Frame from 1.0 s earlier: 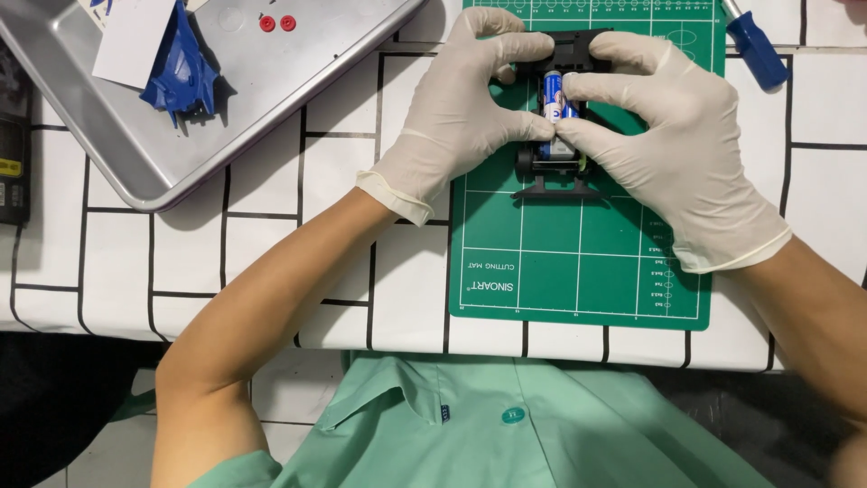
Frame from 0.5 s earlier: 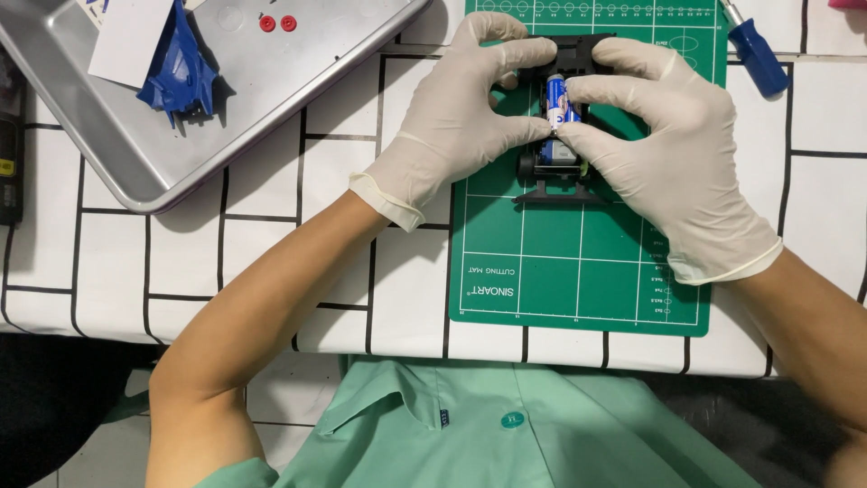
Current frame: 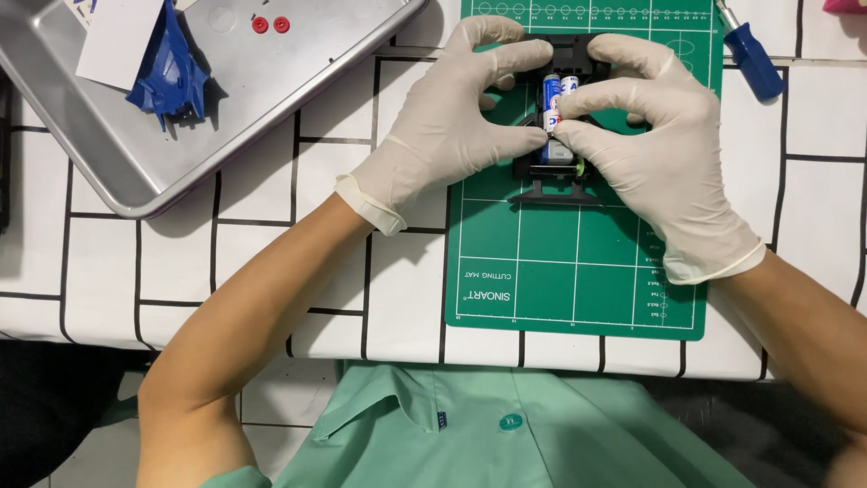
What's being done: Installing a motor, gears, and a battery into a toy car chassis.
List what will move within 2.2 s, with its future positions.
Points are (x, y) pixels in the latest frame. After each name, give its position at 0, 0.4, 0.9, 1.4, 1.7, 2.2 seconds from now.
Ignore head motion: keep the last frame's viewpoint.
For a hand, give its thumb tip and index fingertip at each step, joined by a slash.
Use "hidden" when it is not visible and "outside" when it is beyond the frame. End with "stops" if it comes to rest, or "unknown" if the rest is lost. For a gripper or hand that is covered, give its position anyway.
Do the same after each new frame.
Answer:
black toy car chassis: (559, 121) (557, 124) (557, 126) (566, 118) (571, 117) (573, 106)
left hand: (546, 138)/(549, 55) (544, 168)/(536, 83) (556, 121)/(504, 17) (565, 137)/(552, 30) (578, 129)/(560, 26) (573, 118)/(556, 7)
right hand: (556, 124)/(563, 106) (555, 131)/(557, 115) (552, 134)/(556, 115) (565, 143)/(589, 75) (566, 138)/(593, 76) (624, 105)/(630, 66)

